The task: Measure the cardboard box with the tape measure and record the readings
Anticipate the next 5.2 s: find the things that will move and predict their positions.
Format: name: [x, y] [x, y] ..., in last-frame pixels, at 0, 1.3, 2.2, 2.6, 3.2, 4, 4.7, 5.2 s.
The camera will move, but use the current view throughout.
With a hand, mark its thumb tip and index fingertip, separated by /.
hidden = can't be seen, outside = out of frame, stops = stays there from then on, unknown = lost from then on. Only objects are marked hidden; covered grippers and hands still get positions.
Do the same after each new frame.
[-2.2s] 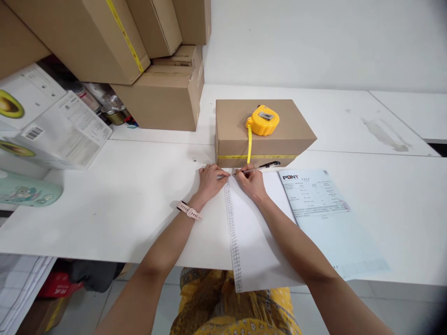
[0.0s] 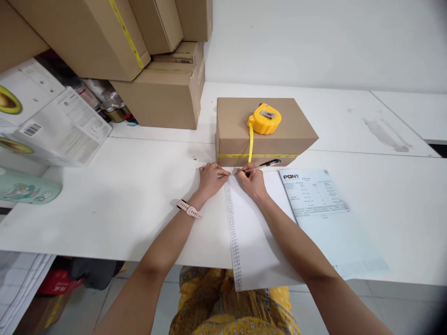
black and clear pen: [258, 167] [259, 166] [260, 166] [269, 165] [262, 166] [262, 165] [261, 166] [260, 199]

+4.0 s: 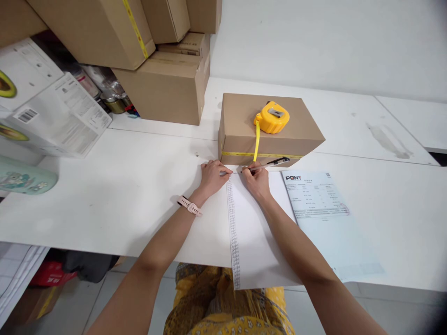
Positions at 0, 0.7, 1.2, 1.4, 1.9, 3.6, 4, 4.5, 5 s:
small cardboard box with yellow tape: [269, 131] [269, 131] [269, 131] [269, 131] [269, 131] [265, 134] [270, 142] [262, 156] [262, 156]
yellow tape measure: [273, 117] [273, 117] [273, 117] [273, 117] [273, 117] [273, 117] [273, 117] [265, 128] [261, 128]
black and clear pen: [265, 165] [265, 165] [268, 200] [241, 211] [283, 243] [282, 236] stops
left hand: [228, 173]/[232, 174] [228, 173]/[232, 174] [228, 173]/[231, 174] [226, 173]/[230, 174] [227, 187]/[227, 172] [270, 121]/[246, 106] [270, 132]/[244, 113] [290, 148]/[262, 109] [283, 110]/[270, 116]
right hand: [245, 170]/[248, 172] [245, 169]/[248, 171] [247, 172]/[243, 170] [237, 182]/[228, 178] [277, 205]/[267, 189] [308, 113]/[306, 110] [310, 131]/[313, 113] [309, 131]/[314, 108] [306, 104]/[285, 129]

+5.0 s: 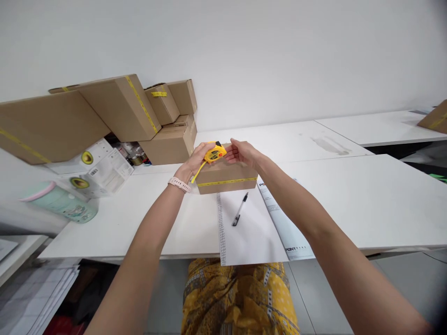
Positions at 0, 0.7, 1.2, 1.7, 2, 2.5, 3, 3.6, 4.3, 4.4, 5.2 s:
yellow tape measure: [215, 154] [177, 158] [179, 160] [181, 160] [180, 161] [180, 161] [179, 161] [237, 197] [239, 200] [239, 201] [189, 193]
left hand: [215, 144]/[216, 147] [179, 149]/[179, 153] [182, 151]/[183, 155] [183, 152]/[185, 155] [182, 154]/[185, 156] [183, 153]/[185, 158] [181, 158]/[183, 155] [234, 179]/[239, 187] [237, 180]/[239, 189] [238, 181]/[239, 189] [191, 189]/[189, 184]
right hand: [230, 140]/[225, 152] [252, 142]/[257, 151] [248, 148]/[254, 155] [245, 149]/[249, 157] [245, 150]/[249, 157] [245, 149]/[250, 157] [250, 140]/[254, 150] [219, 139]/[226, 143] [220, 143]/[226, 146] [220, 143]/[226, 146] [260, 165]/[254, 165]

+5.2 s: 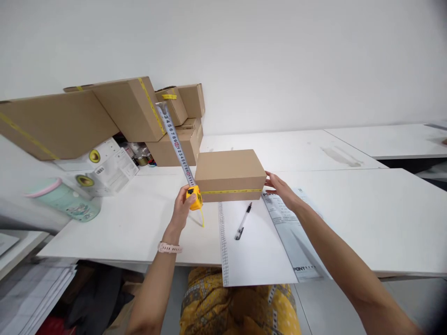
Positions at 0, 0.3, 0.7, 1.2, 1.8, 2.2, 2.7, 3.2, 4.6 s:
yellow tape measure: [194, 197] [188, 185] [186, 178] [237, 246] [241, 249] [245, 251] [243, 251] [243, 244] [199, 188]
left hand: [197, 194]/[194, 188] [191, 182]/[190, 178] [187, 172]/[185, 169] [243, 235]/[240, 231] [246, 237]/[244, 237] [253, 247]/[247, 237] [252, 247]/[245, 236] [249, 239]/[241, 224] [204, 185]/[199, 180]
right hand: [269, 173]/[262, 172] [259, 165]/[256, 160] [251, 151]/[254, 150] [254, 152]/[245, 149] [247, 154]/[233, 148] [244, 154]/[232, 149] [244, 155]/[232, 149] [246, 155]/[233, 149] [250, 165]/[257, 155]

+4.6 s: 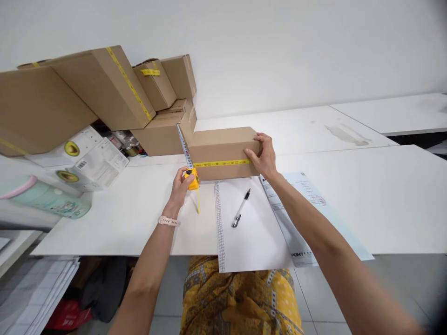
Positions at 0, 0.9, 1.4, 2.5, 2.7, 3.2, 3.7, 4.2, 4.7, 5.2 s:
yellow tape measure: [191, 179] [214, 204] [210, 146] [211, 141] stops
black and clear pen: [241, 207] [241, 207] [240, 209] [246, 173] [245, 172] [241, 176] stops
open white notebook: [249, 223] [249, 223] [249, 223] [254, 233] stops
left hand: [196, 175]/[191, 170] [220, 217]/[220, 186] [213, 158]/[213, 140] [231, 206]/[232, 196] [227, 202]/[229, 197] [227, 201]/[229, 199] stops
right hand: [247, 150]/[254, 137] [249, 170]/[246, 183] [253, 195]/[246, 195] [229, 175]/[235, 178] [230, 180]/[233, 182] [229, 182]/[235, 186] stops

